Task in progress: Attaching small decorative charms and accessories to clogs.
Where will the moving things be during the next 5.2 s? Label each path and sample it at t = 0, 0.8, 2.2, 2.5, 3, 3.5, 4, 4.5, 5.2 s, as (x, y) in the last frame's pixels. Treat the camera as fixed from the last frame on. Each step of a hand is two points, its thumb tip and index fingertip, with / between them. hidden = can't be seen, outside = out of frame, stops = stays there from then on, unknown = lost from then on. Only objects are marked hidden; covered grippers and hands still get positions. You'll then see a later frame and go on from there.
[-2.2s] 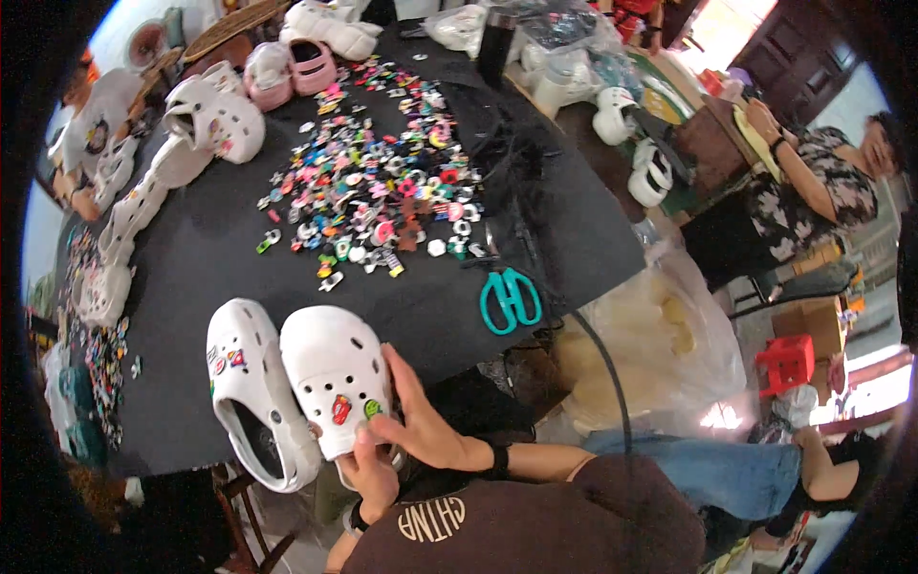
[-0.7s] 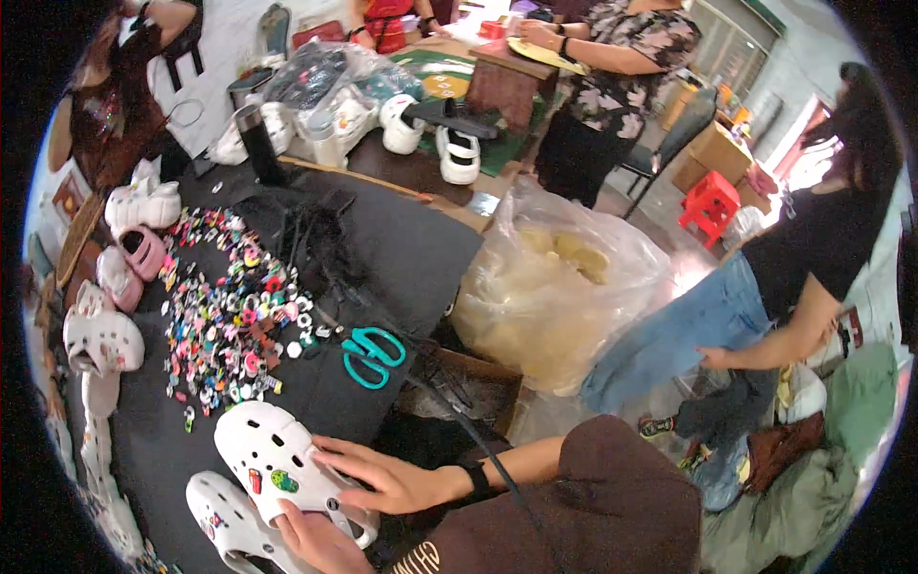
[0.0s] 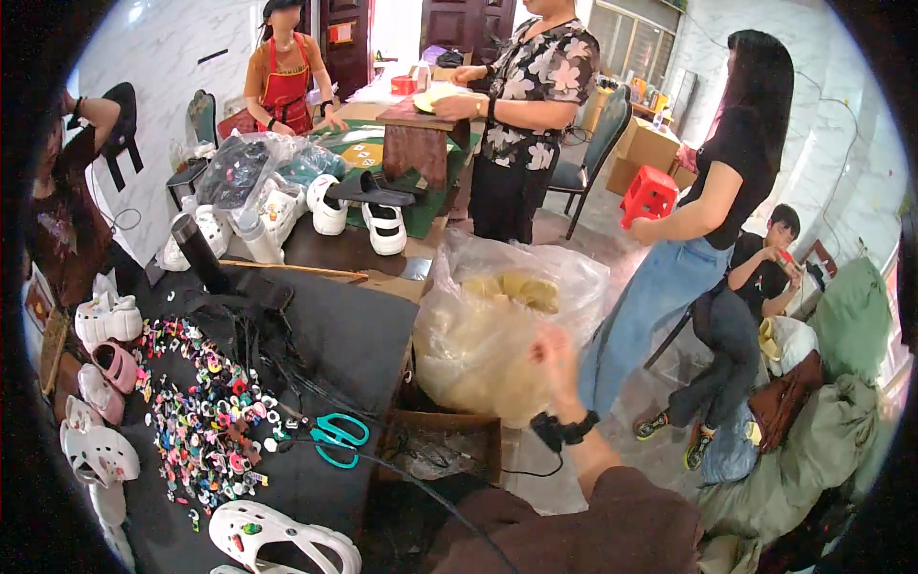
white clog with red and green charms: (280, 542) (276, 539) (306, 518) (390, 452) (487, 313) (407, 277) (363, 313) (365, 302) (346, 175)
white clog with pineapple charm: (232, 570) outside outside (429, 522) (451, 367) (373, 322) (329, 347) (335, 343) (314, 193)
left hand: outside outside outside (318, 572)/(290, 564) (314, 547)/(294, 537) (313, 544)/(297, 536) (316, 545)/(300, 536) (318, 544)/(300, 536) (323, 541)/(303, 532)
right hand: (542, 334)/(536, 326) outside/(287, 573) (405, 557)/(372, 549) (469, 473)/(456, 474) (499, 391)/(500, 366) (411, 335)/(413, 313) (382, 291)/(374, 288) (346, 341)/(368, 299) (340, 163)/(342, 152)

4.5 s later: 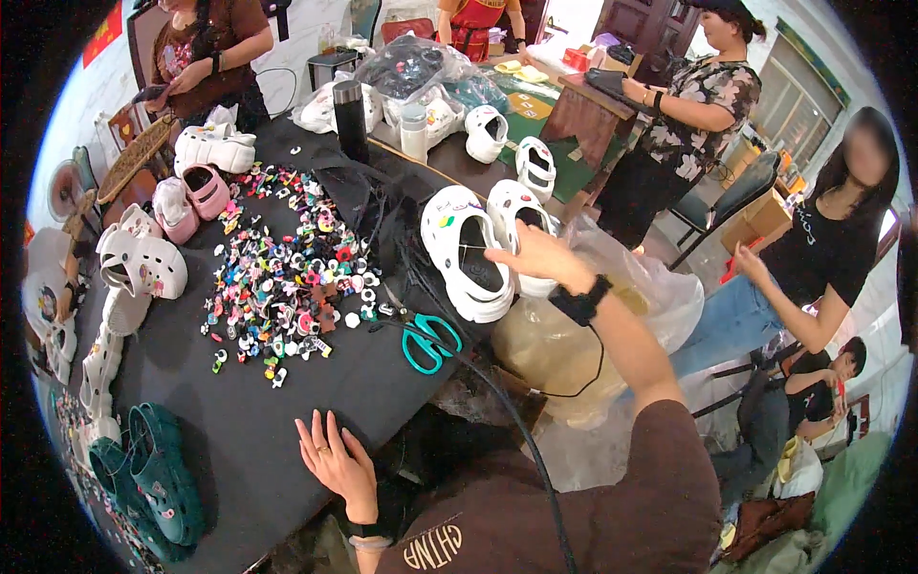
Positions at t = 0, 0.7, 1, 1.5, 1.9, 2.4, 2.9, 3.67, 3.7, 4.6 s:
white clog with red and green charms: (522, 230) (541, 112) (474, 133) (474, 133) (474, 133) (474, 133) (474, 133) (474, 133) (474, 133) hidden
white clog with pineapple charm: (466, 253) (500, 113) (454, 152) (454, 152) (454, 152) (454, 152) (454, 152) (454, 152) (454, 152) hidden
teal clog with pink charm: (126, 497) (126, 497) (126, 497) (126, 497) (126, 497) (126, 497) (136, 497) (272, 486) (282, 492) (286, 495)
teal clog with oval charm: (163, 471) (163, 471) (163, 471) (163, 471) (163, 471) (163, 471) (175, 460) (215, 417) (232, 419) (258, 417)
teal-handled scissors: (422, 334) (422, 334) (422, 334) (422, 334) (422, 334) (420, 332) (423, 332) (423, 335) (424, 332) (420, 410)
left hand: (341, 432)/(328, 417) (346, 432)/(333, 414) (346, 434)/(332, 417) (344, 435)/(329, 416) (355, 424)/(338, 407) (122, 470)/(102, 471) (155, 439)/(129, 447) (232, 472)/(232, 451) (251, 474)/(255, 452) (295, 515)/(265, 506)
right hand: (488, 255)/(519, 229) (540, 100)/(544, 91) (497, 181)/(494, 168) (523, 304)/(522, 287) (471, 345)/(465, 337) (432, 339)/(435, 308) (433, 339)/(433, 309) (428, 344)/(432, 316) (428, 343)/(431, 315) (448, 426)/(410, 399)

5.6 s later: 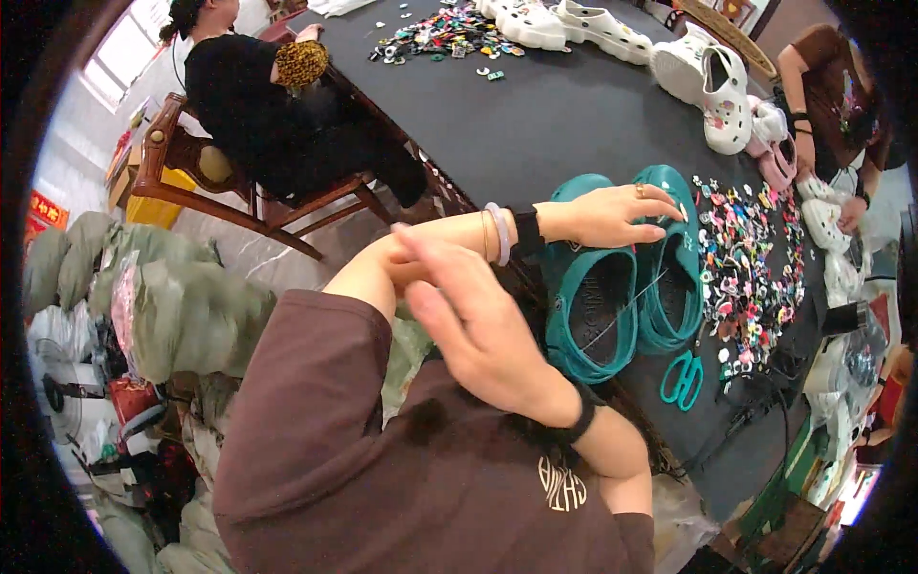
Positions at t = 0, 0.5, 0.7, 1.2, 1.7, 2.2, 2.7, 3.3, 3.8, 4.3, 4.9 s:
left hand: (661, 239)/(680, 220) (655, 238)/(676, 218) (656, 242)/(678, 220) (648, 242)/(677, 222) (644, 231)/(677, 215) (643, 239)/(676, 219) (641, 236)/(676, 218) (637, 239)/(668, 216) (653, 239)/(679, 219) (653, 239)/(681, 220) (619, 208)/(640, 186)
right hand: (421, 297)/(415, 217) (340, 292)/(330, 229) (340, 300)/(324, 239) (511, 443)/(327, 413) (501, 369)/(330, 433) (551, 372)/(332, 412) (598, 371)/(342, 419) (570, 358)/(330, 390) (574, 260)/(415, 244) (401, 257)/(366, 233) (645, 386)/(632, 370)

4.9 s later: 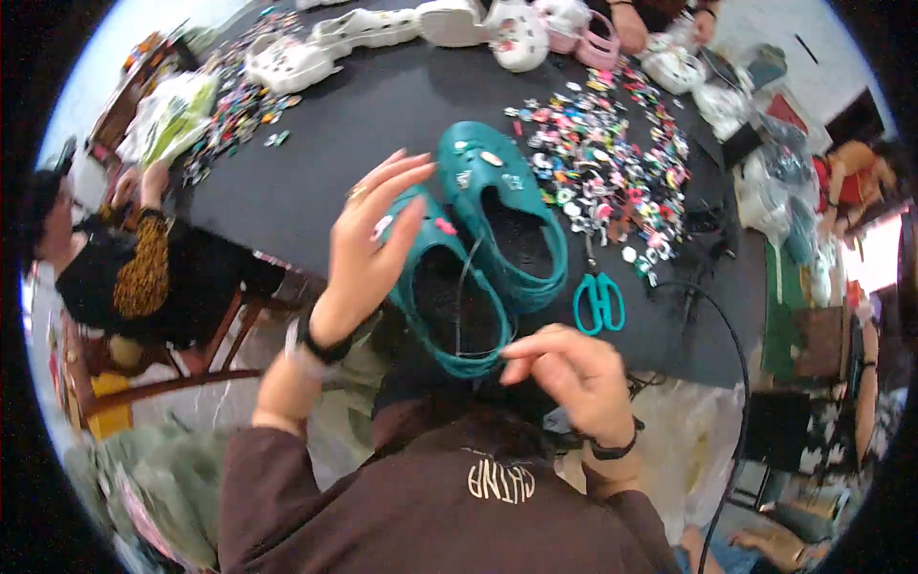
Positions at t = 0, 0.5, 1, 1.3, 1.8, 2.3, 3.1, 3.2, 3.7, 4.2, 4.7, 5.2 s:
teal-handled scissors: (597, 294) (595, 294) (610, 364) (565, 343) (543, 302) (618, 262) stops
thin clear plastic tie: (463, 287) (463, 287) (461, 315) (450, 261) (451, 263) (428, 353) (540, 389) (561, 399) hidden hidden hidden hidden
left hand: (417, 205)/(425, 171) (444, 288)/(441, 250) (403, 287)/(406, 256) (386, 297)/(393, 268) (395, 303)/(402, 277) (298, 316)/(323, 282) (511, 346)/(525, 345) (485, 328)/(500, 321) (470, 300)/(482, 287) (495, 315)/(466, 289) (491, 330)/(477, 321) (478, 348)/(468, 312)
right hand: (531, 363)/(510, 355) (592, 303)/(618, 290) (652, 373)/(587, 336) (609, 341)/(521, 329) (555, 289)/(506, 299) (599, 294)/(614, 259) (528, 433)/(520, 416) (583, 425)/(576, 408) (666, 447)/(665, 438) (567, 431)/(569, 431) (527, 362)/(528, 350) (478, 327)/(480, 301)

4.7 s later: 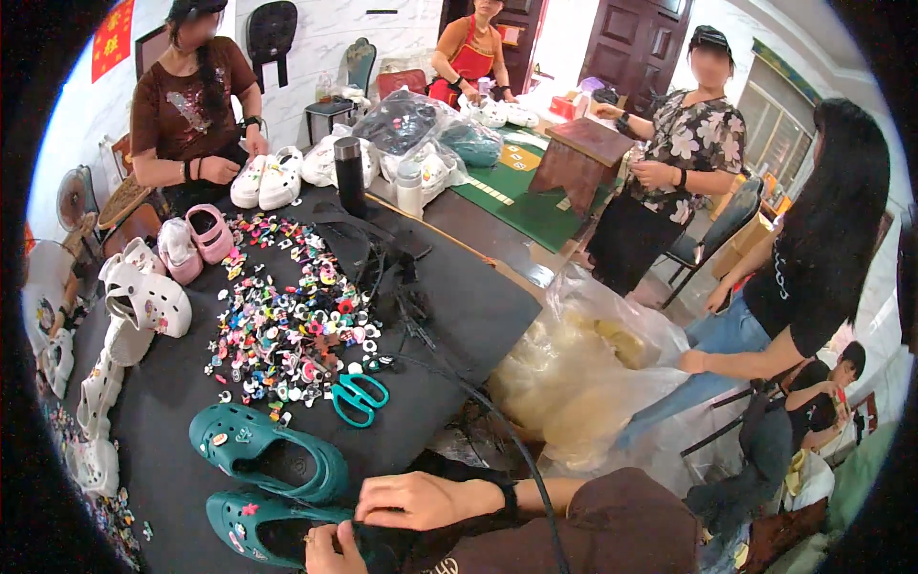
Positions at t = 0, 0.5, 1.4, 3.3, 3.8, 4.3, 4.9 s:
thin clear plastic loop fastener: hidden hidden (346, 473) (340, 497) (346, 469) (324, 497) (318, 519)
left hand: (344, 526)/(336, 527) (358, 538)/(326, 530) (350, 527)/(319, 505) (323, 537)/(300, 521) (358, 526)/(340, 515) outside outside/(269, 562)
right hand: (373, 524)/(367, 515) (336, 533)/(318, 520) (365, 452)/(337, 443) (362, 489)/(361, 489) (383, 461)/(380, 470) (324, 482)/(300, 470) (333, 492)/(323, 487)

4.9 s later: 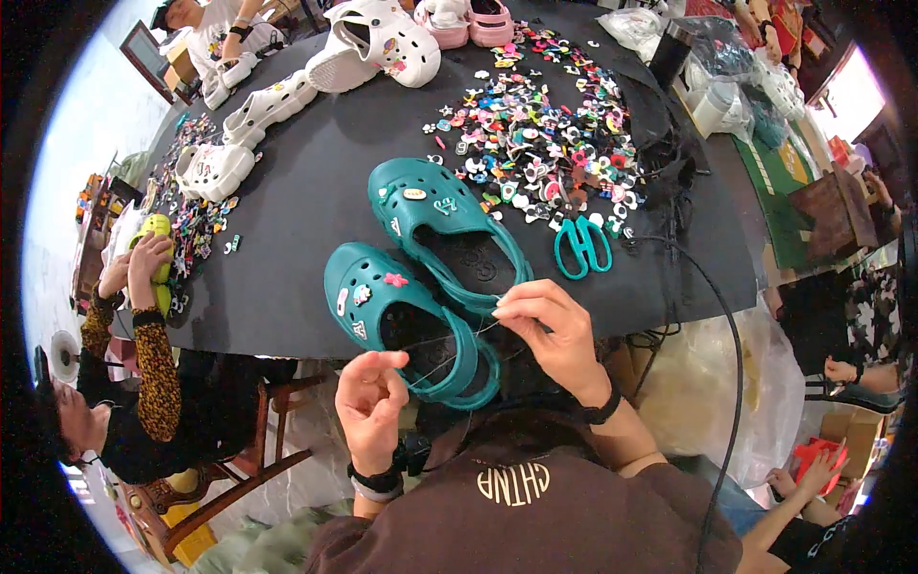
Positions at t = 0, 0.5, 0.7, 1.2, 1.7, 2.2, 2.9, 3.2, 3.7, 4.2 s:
thin clear plastic loop fastener: (466, 337) (497, 307) (494, 309) (511, 303) (516, 302) (519, 294) (519, 286) stops
left hand: (388, 410)/(363, 347) (471, 397)/(437, 338) (463, 388)/(433, 331) (473, 410)/(461, 367) (446, 357)/(442, 346) (439, 361)/(433, 367) outside outside outside outside
right hand: (503, 320)/(500, 310) (552, 287)/(541, 281) (556, 282)/(550, 269) (569, 296)/(562, 266) (565, 300)/(572, 263) (577, 278)/(580, 265) (563, 284)/(567, 267) stops

